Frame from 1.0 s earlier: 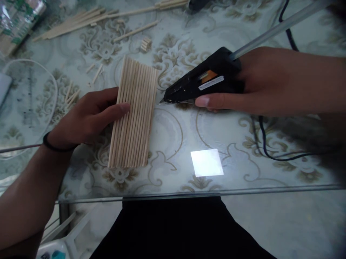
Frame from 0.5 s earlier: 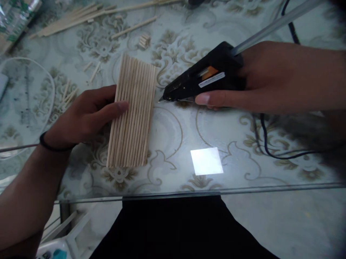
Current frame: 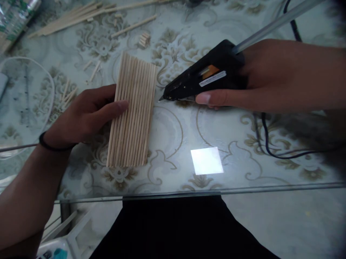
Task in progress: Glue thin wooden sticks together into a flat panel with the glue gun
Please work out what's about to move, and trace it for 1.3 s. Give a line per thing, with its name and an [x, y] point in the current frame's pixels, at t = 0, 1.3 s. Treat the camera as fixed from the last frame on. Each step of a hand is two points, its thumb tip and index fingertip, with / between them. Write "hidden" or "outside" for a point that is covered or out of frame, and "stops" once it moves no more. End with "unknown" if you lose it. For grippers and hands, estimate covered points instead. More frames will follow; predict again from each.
right hand: [188, 103]/[205, 94] [192, 100]/[219, 96]

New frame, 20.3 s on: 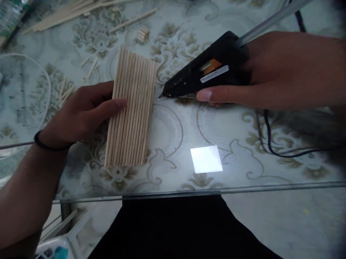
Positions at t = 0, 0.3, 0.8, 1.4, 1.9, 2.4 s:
right hand: [190, 98]/[218, 95] [188, 97]/[221, 95] [197, 96]/[225, 95] [194, 95]/[218, 91] [194, 94]/[221, 92] [198, 96]/[221, 91]

